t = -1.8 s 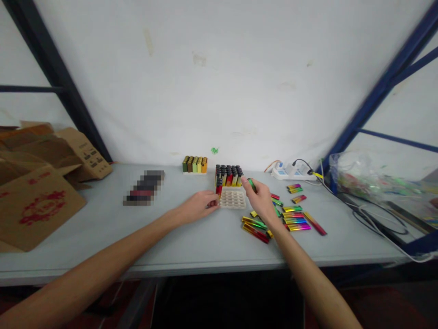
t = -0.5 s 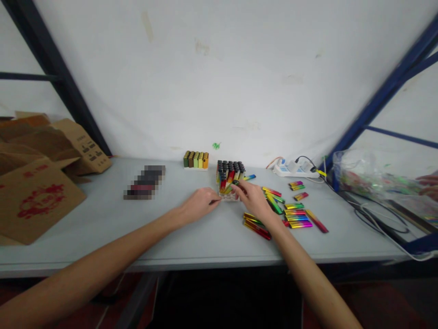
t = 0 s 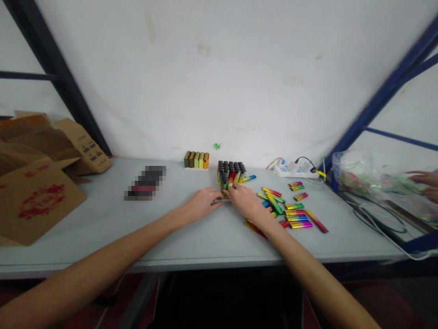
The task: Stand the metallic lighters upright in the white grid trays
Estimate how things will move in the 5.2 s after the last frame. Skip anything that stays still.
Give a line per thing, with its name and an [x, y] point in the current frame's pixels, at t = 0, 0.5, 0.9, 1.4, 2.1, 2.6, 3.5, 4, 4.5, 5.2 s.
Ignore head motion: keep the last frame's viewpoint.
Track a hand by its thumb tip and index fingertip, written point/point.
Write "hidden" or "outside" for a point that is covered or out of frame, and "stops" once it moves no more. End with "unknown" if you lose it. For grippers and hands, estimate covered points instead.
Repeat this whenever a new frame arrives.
blue-gold metallic lighter: [249, 178] [248, 175] [251, 177] [250, 180] [250, 174] [260, 175] [244, 172] [240, 178] stops
left hand: [221, 203]/[223, 203] [220, 201]/[219, 202] [220, 201]/[215, 200] [222, 204]/[218, 185] [223, 210]/[218, 191] stops
right hand: [225, 193]/[227, 195] [249, 174]/[247, 171] [248, 177]/[245, 174] [244, 183]/[243, 180] [247, 179]/[245, 169] [253, 175]/[252, 174] [240, 169]/[243, 177] [236, 167]/[240, 182] [236, 169]/[238, 181] [236, 170]/[234, 177]

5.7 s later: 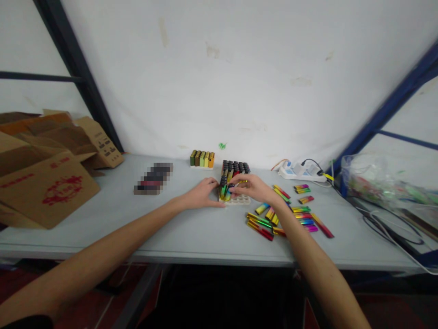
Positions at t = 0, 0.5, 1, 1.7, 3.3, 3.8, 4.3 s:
blue-gold metallic lighter: [230, 188] [226, 193] stops
green-gold metallic lighter: hidden hidden hidden [249, 186] [247, 177] [243, 178] [242, 178]
right hand: [230, 191]/[229, 188] [226, 193]/[226, 189] [222, 195]/[224, 191] [249, 182]/[253, 182] [244, 164]/[246, 182] [236, 177]/[243, 186] [234, 175]/[241, 186]

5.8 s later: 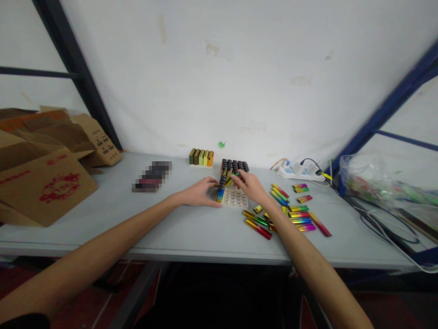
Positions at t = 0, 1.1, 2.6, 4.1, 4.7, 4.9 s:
red-gold metallic lighter: [281, 190] [281, 190] [280, 188] [245, 181] stops
right hand: [231, 178]/[236, 183] [229, 181]/[234, 186] [275, 186]/[274, 183] [238, 177]/[242, 183] [237, 179]/[244, 186] [234, 177]/[243, 186]

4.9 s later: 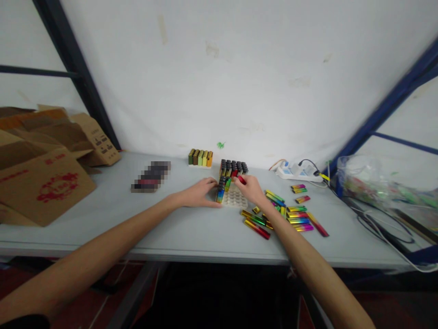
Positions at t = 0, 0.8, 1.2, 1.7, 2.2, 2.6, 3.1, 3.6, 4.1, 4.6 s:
red-gold metallic lighter: [241, 180] [231, 187] stops
green-gold metallic lighter: [276, 196] [276, 196] [276, 196] [276, 196] [271, 183] [261, 171] [245, 177] [245, 179] [244, 180] [236, 182]
right hand: [233, 178]/[242, 186] [227, 181]/[235, 189] [225, 185]/[230, 188] [264, 185]/[266, 184] [271, 188]/[271, 186] [260, 171]/[263, 175] [243, 175]/[242, 179] [242, 169]/[246, 184] [243, 170]/[246, 185] [233, 178]/[233, 180]

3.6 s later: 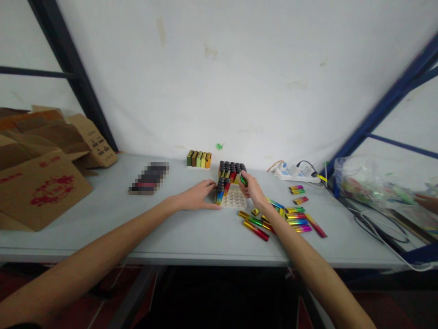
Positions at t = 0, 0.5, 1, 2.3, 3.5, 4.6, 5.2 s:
green-gold metallic lighter: [244, 181] [243, 182] [235, 184] [226, 192] stops
blue-gold metallic lighter: hidden hidden hidden hidden [256, 178] [256, 174] [247, 181]
right hand: [241, 170]/[245, 186] [242, 171]/[245, 186] [232, 180]/[232, 182] [225, 191]/[234, 197] [256, 176]/[252, 178] [256, 163]/[254, 180] [245, 171]/[245, 186]

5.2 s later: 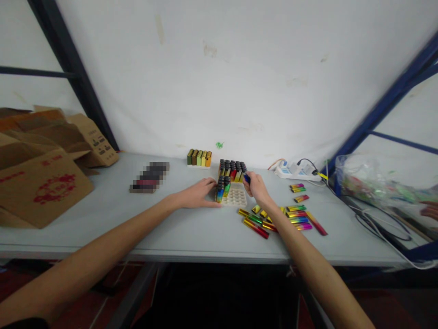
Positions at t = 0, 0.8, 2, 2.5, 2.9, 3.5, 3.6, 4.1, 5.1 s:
blue-gold metallic lighter: [247, 179] [238, 186] [227, 193] stops
magenta-gold metallic lighter: [296, 186] [296, 186] [296, 186] [296, 186] [293, 187] [267, 178] [265, 176] [255, 177] [265, 174]
right hand: [245, 169]/[245, 184] [233, 179]/[235, 184] [222, 191]/[231, 193] [255, 182]/[258, 181] [284, 182]/[290, 182] [257, 180]/[261, 181] [254, 176]/[256, 178] [249, 175]/[246, 176] [262, 168]/[260, 171]

